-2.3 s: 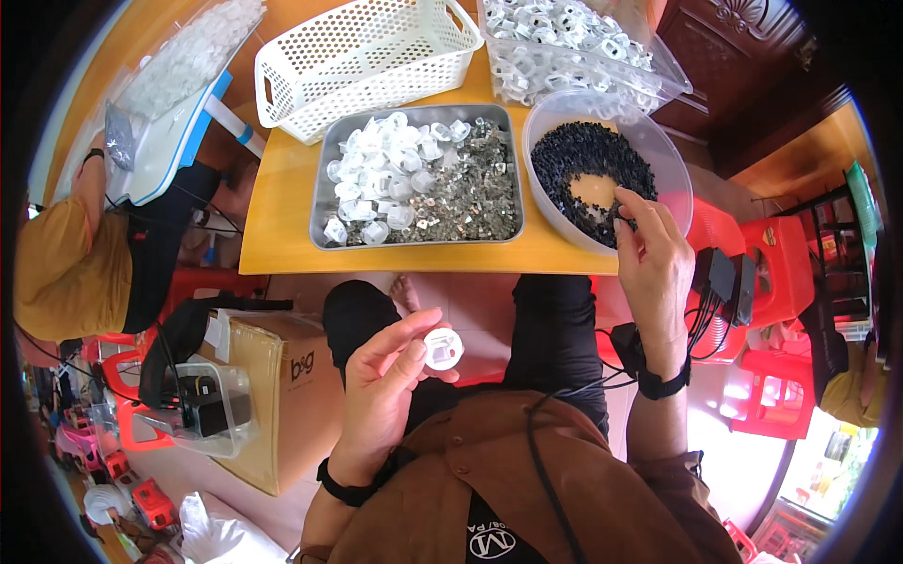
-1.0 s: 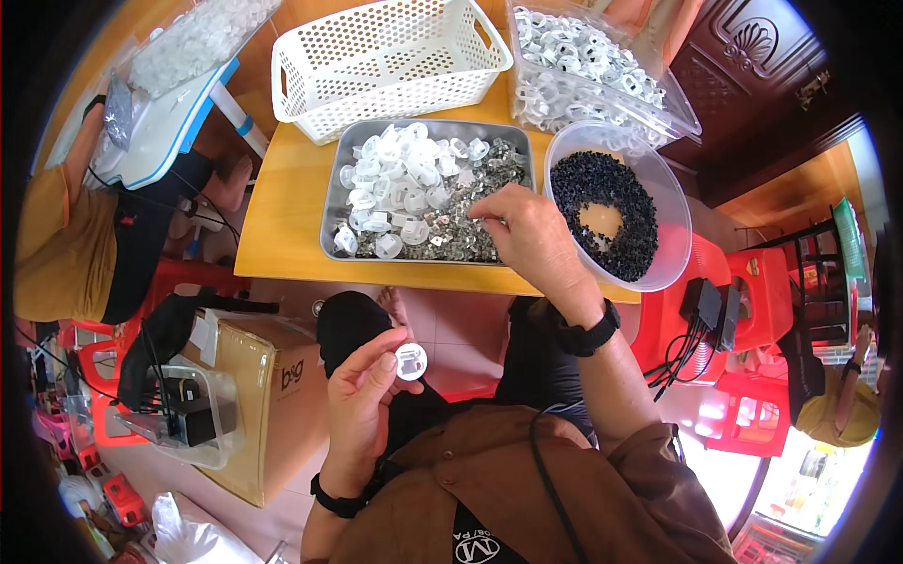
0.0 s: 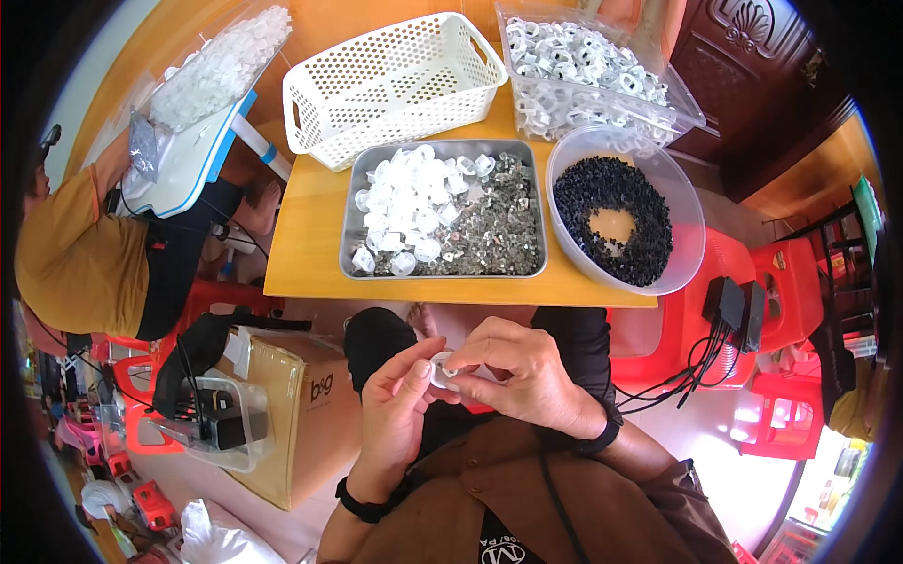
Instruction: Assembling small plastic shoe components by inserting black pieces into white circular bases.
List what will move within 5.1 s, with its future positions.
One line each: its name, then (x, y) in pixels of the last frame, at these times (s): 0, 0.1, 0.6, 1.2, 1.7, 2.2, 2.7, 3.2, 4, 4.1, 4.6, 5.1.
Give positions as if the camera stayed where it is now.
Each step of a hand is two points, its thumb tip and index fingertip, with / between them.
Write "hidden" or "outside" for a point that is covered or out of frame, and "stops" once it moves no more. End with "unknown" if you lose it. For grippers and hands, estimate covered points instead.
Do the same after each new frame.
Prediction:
white circular plastic base: (443, 369) (448, 371) (468, 383) (468, 391) (476, 390) (480, 393) (483, 386) (462, 376) (465, 386) (462, 385) (477, 372) (473, 383)
small metal clip: (446, 368) (452, 370) (467, 388) (473, 390) (477, 393) hidden hidden hidden hidden hidden hidden hidden
left hand: (422, 364)/(439, 339) (426, 368)/(441, 340) (449, 380)/(458, 351) (449, 383)/(463, 358) (455, 389)/(464, 359) (477, 408)/(475, 372) (479, 401)/(475, 372) (456, 384)/(456, 358) (455, 383)/(453, 362) (458, 385)/(456, 363) (471, 389)/(463, 344) (469, 403)/(467, 366)
right hand: (457, 380)/(451, 365) (464, 384)/(459, 366) (472, 401)/(475, 381) (480, 394)/(480, 380) (492, 392)/(488, 380) (495, 393)/(497, 387) (496, 391)/(500, 382) (493, 402)/(481, 375) (477, 399)/(477, 374) (478, 403)/(476, 384) (489, 392)/(493, 372) (487, 402)/(489, 380)

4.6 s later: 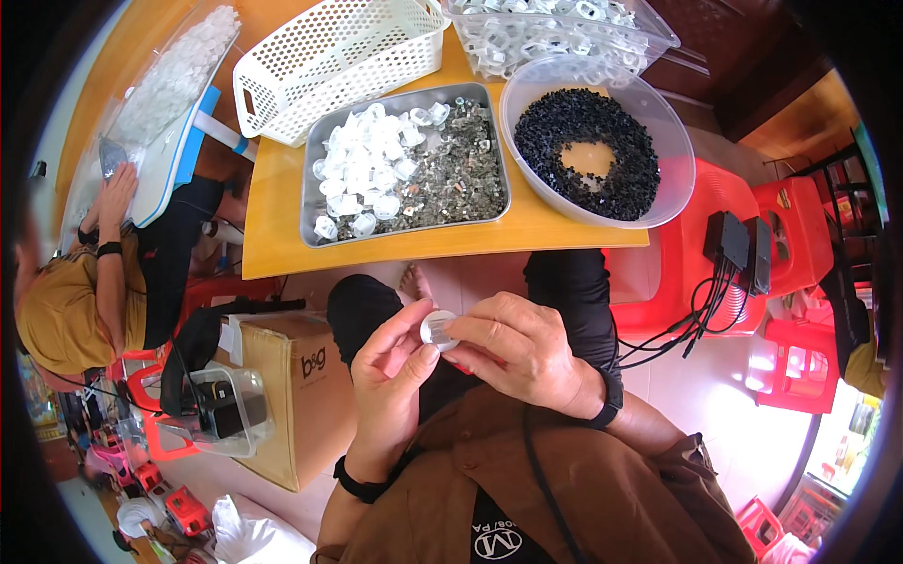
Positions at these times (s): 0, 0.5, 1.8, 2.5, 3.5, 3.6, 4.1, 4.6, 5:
white circular plastic base: (440, 330) (438, 342) (384, 343) (475, 343) (479, 360) (475, 359) (484, 360) (479, 364) (480, 369)
small black plastic piece: hidden hidden hidden (536, 313) (488, 349) (484, 348) (482, 344) hidden hidden
left hand: (436, 349)/(425, 302) (438, 364)/(428, 324) (365, 352)/(366, 319) (461, 342)/(465, 305) (483, 355)/(482, 342) (477, 351)/(476, 338) (474, 352)/(476, 338) stops
right hand: (457, 351)/(454, 328) (458, 362)/(449, 338) (595, 171)/(594, 170) (542, 322)/(549, 309) (503, 346)/(510, 345) (501, 347)/(504, 336) (496, 349)/(501, 338) (488, 354)/(487, 344) (491, 359)/(494, 351)

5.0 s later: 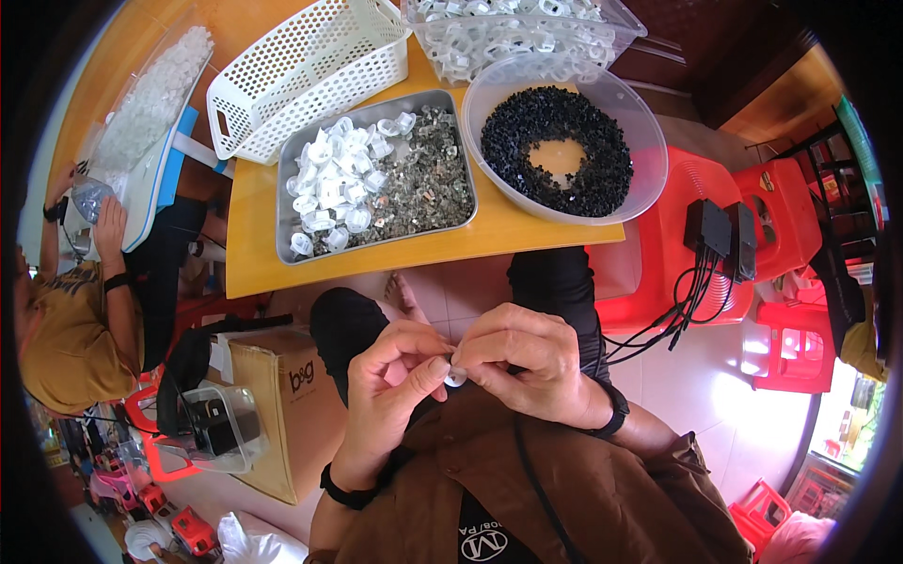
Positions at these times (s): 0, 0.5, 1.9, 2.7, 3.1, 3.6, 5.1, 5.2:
white circular plastic base: (454, 375) (452, 375) (453, 371) (448, 359) (436, 347) stops
small black plastic piece: hidden hidden (451, 363) (443, 352) (432, 341) hidden hidden hidden
left hand: (444, 363)/(447, 350) (445, 366)/(439, 358) (454, 389)/(435, 353) (449, 375)/(429, 348) (442, 361)/(423, 337) (444, 357)/(430, 336) (445, 359)/(418, 330) (443, 358)/(416, 330)
right hand: (464, 365)/(464, 357) (462, 366)/(459, 354) (470, 364)/(467, 354) (468, 353)/(459, 345) (455, 355)/(445, 341) (456, 343)/(455, 324) stops

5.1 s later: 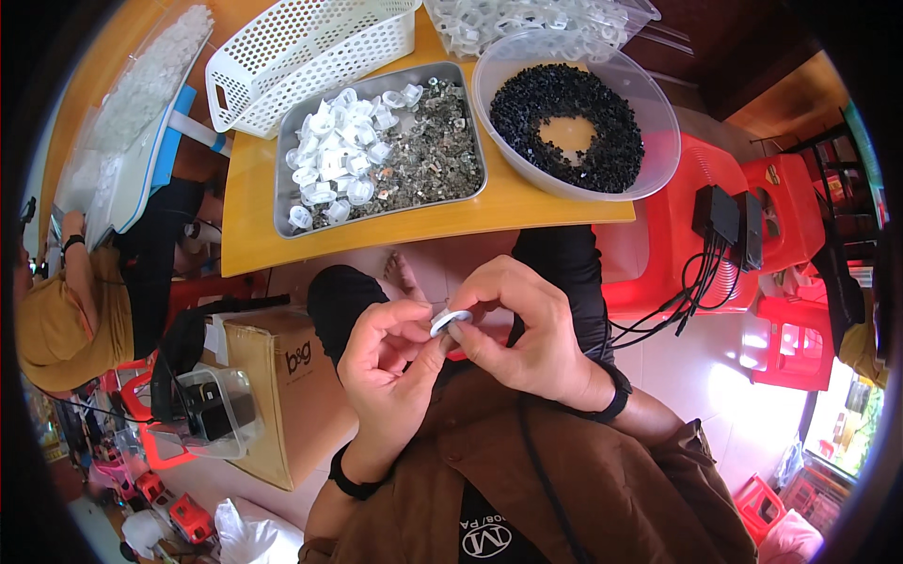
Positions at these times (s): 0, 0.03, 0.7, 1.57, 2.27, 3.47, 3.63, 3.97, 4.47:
left hand: (451, 337)/(424, 306) (449, 336)/(421, 305) (455, 343)/(453, 328) (444, 336)/(441, 321) (450, 326)/(446, 314) (417, 320)/(418, 298) (420, 324)/(426, 304) (423, 328)/(429, 313) (417, 324)/(421, 310)
right hand: (458, 326)/(457, 299) (459, 326)/(457, 299) (474, 333)/(473, 317) (457, 338)/(467, 311) (460, 323)/(471, 312) (452, 334)/(443, 294) (451, 344)/(443, 305) (456, 348)/(446, 309) (462, 322)/(434, 300)

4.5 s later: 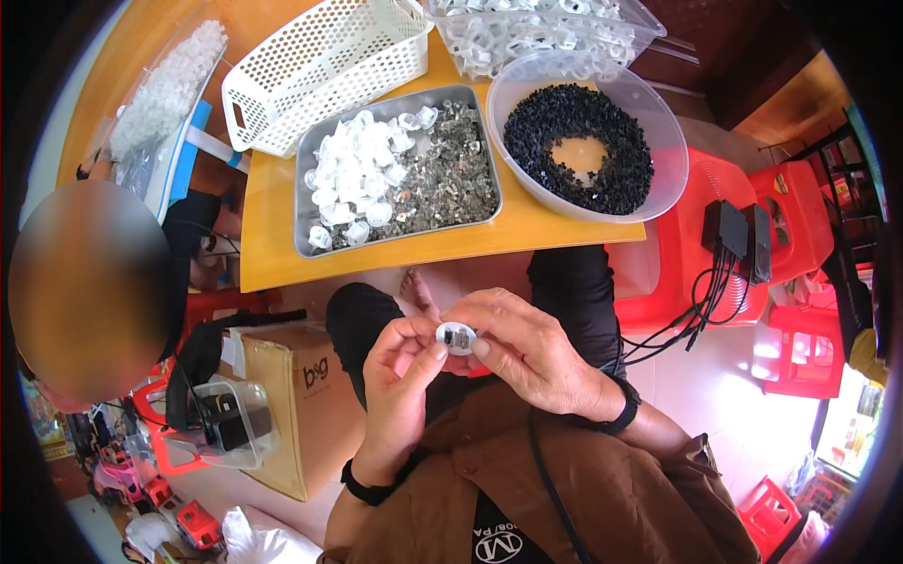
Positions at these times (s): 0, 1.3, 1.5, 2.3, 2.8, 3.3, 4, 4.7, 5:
white circular plastic base: (456, 338) (456, 362) (451, 353) (451, 339) (461, 345) (464, 340) (507, 315) (408, 240) (378, 217)
left hand: (436, 344)/(439, 330) (445, 352)/(446, 331) (439, 351)/(433, 328) (440, 353)/(425, 320) (454, 362)/(447, 339) (461, 353)/(453, 337) (392, 381)/(315, 296) (412, 321)/(353, 284) (405, 316)/(342, 283)
right hand: (479, 342)/(453, 322) (466, 366)/(443, 331) (467, 367)/(456, 327) (468, 341)/(468, 324) (470, 346)/(469, 329) (470, 345)/(472, 327) (517, 308)/(503, 303) (432, 173)/(415, 155) (398, 218)/(379, 211)

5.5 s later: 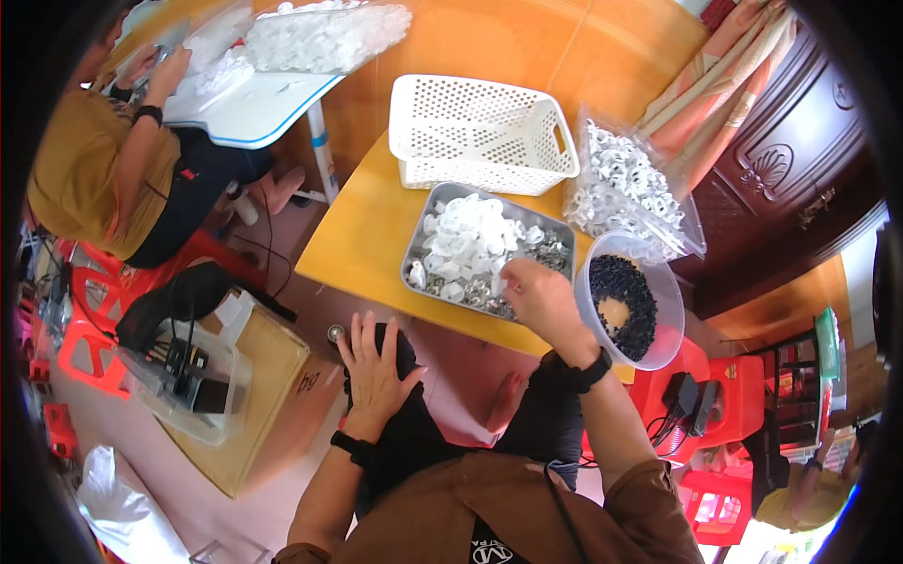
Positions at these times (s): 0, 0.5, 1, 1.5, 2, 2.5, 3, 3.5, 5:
white circular plastic base: (505, 282) (523, 295) stops
left hand: (421, 371)/(393, 320) (467, 389)/(450, 332) (516, 274)/(582, 217) (661, 407)/(640, 302) unknown
right hand: (510, 294)/(508, 281) (522, 330)/(530, 285) (611, 314)/(514, 275) (582, 347)/(524, 360) (535, 420)/(541, 400) (529, 400)/(534, 382) (529, 397)/(532, 384) (529, 395)/(532, 383) (518, 398)/(521, 388)

